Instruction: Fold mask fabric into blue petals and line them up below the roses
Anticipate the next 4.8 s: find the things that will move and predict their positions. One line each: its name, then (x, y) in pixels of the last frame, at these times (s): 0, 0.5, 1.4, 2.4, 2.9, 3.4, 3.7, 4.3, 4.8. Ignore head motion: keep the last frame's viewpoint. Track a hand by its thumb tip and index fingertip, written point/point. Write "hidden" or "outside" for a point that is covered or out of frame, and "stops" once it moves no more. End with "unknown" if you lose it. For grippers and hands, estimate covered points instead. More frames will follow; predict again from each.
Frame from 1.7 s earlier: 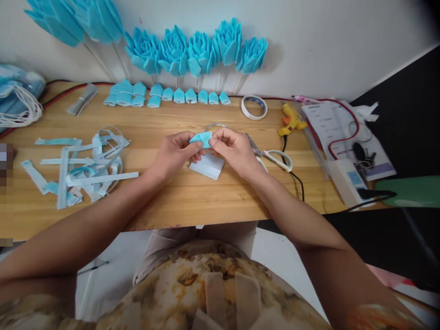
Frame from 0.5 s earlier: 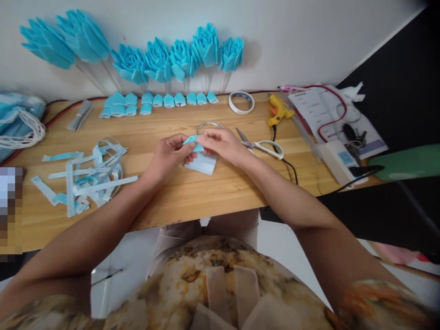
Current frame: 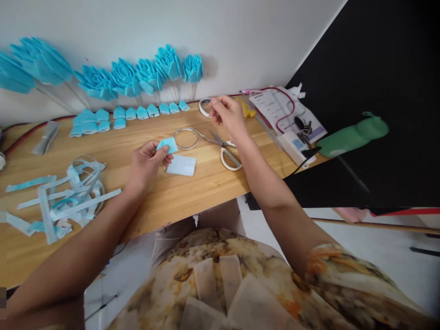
folded blue fabric petal: (168, 146) (169, 145) (193, 152) (209, 149) (206, 149) (175, 133) (179, 132) (193, 149) (185, 144)
white-handled scissors: (225, 147) (225, 147) (228, 145) (225, 137) (228, 139) (223, 145) (221, 149) (223, 148) (240, 140)
thin, nearly empty tape roll: (186, 138) (186, 138) (187, 136) (204, 135) (206, 135) (168, 131) (172, 132) (197, 135) (179, 143)
left hand: (171, 145)/(167, 153) (170, 147)/(167, 152) (191, 151)/(192, 153) (209, 148)/(207, 154) (206, 149)/(200, 154) (178, 134)/(170, 142) (181, 134)/(176, 143) (193, 149)/(187, 156) (187, 144)/(180, 148)
right hand: (209, 95)/(210, 106) (222, 134)/(219, 137) (229, 159)/(228, 145) (216, 154)/(216, 136) (217, 151)/(218, 142) unknown

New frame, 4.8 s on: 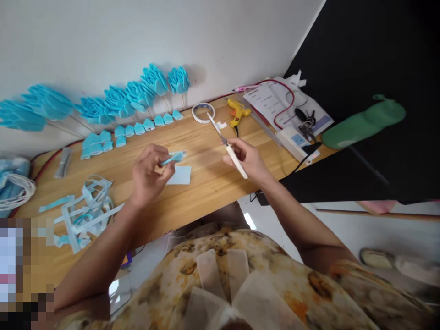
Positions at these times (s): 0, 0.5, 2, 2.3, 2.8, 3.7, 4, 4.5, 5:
folded blue fabric petal: (175, 159) (193, 132) (171, 164) stops
white-handled scissors: (228, 148) (226, 169) (218, 178) stops
thin, nearly empty tape roll: (167, 160) (196, 144) (187, 147) stops
left hand: (176, 159)/(170, 163) (194, 135)/(191, 138) (172, 167)/(169, 172) (172, 165)/(168, 172) (175, 165)/(170, 172) (176, 162)/(174, 168) (178, 167)/(176, 172) stops
right hand: (218, 161)/(218, 148) (230, 172)/(223, 166) (188, 161)/(183, 162) (185, 148)/(180, 149) (171, 151)/(171, 154) (168, 152)/(169, 154) (169, 149)/(170, 151) (171, 149)/(172, 153) (170, 154)/(171, 157)

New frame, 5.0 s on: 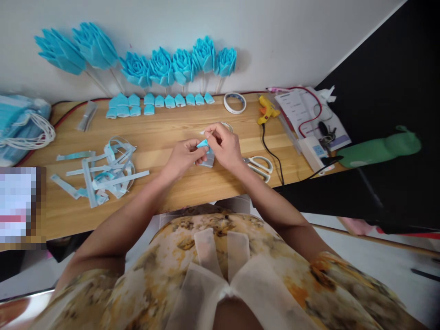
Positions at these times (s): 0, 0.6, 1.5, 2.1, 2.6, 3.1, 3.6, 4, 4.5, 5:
left hand: (210, 148)/(205, 153) (212, 148)/(207, 150) (205, 144)/(202, 147) (206, 143)/(202, 147) (207, 146)/(203, 150) (211, 145)/(204, 150) (208, 144)/(201, 149) (203, 141)/(197, 146) stops
right hand: (205, 133)/(204, 136) (206, 133)/(204, 135) (213, 142)/(206, 141) (211, 145)/(202, 146) (214, 142)/(205, 134) (209, 139)/(204, 128) (210, 141)/(204, 130) (222, 133)/(217, 123) (236, 154)/(231, 152) (236, 155)/(233, 154)

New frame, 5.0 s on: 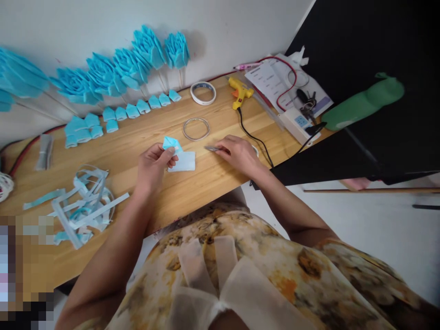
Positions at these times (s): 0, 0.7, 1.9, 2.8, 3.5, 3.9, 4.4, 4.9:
folded blue fabric petal: (172, 146) (181, 148) (184, 153) (185, 144) (248, 194) (247, 187) (228, 194) (174, 143)
left hand: (175, 148)/(173, 154) (186, 151)/(181, 159) (187, 155)/(184, 163) (186, 153)/(183, 160) (238, 192)/(237, 198) (242, 187)/(239, 188) (222, 193)/(219, 197) (173, 151)/(170, 159)
right hand: (218, 150)/(215, 150) (214, 142)/(210, 146) (192, 150)/(187, 152) (185, 151)/(180, 136) (247, 148)/(239, 144) (247, 153)/(248, 152) (243, 147)/(246, 146) (198, 142)/(193, 142)

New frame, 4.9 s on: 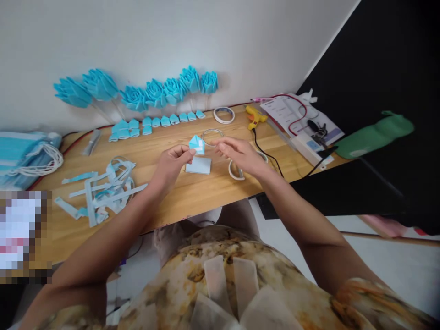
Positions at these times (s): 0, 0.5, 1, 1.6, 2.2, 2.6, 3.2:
folded blue fabric petal: (197, 145) (195, 147) (195, 152) (171, 142) (157, 129) stops
left hand: (196, 150)/(191, 158) (192, 152)/(190, 160) (192, 153)/(189, 156) (167, 143)/(164, 147) (152, 135)/(153, 138) (154, 132)/(153, 134) (154, 134)/(152, 135)
right hand: (218, 145)/(213, 147) (197, 147)/(202, 150) (191, 143)/(195, 146) (220, 145)/(217, 149) (237, 167)/(233, 171) stops

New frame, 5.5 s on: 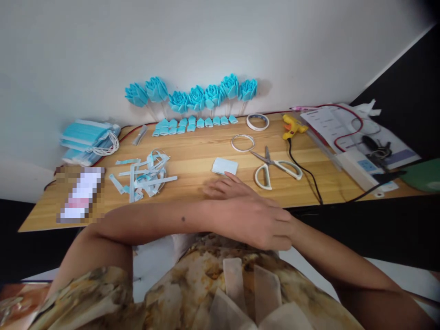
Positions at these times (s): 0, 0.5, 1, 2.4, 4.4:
left hand: (280, 239)/(290, 234) (281, 266)/(272, 257) unknown
right hand: (214, 196)/(200, 195) (215, 199)/(205, 210) (247, 192)/(238, 182) (272, 182)/(269, 169) (271, 181)/(269, 172)

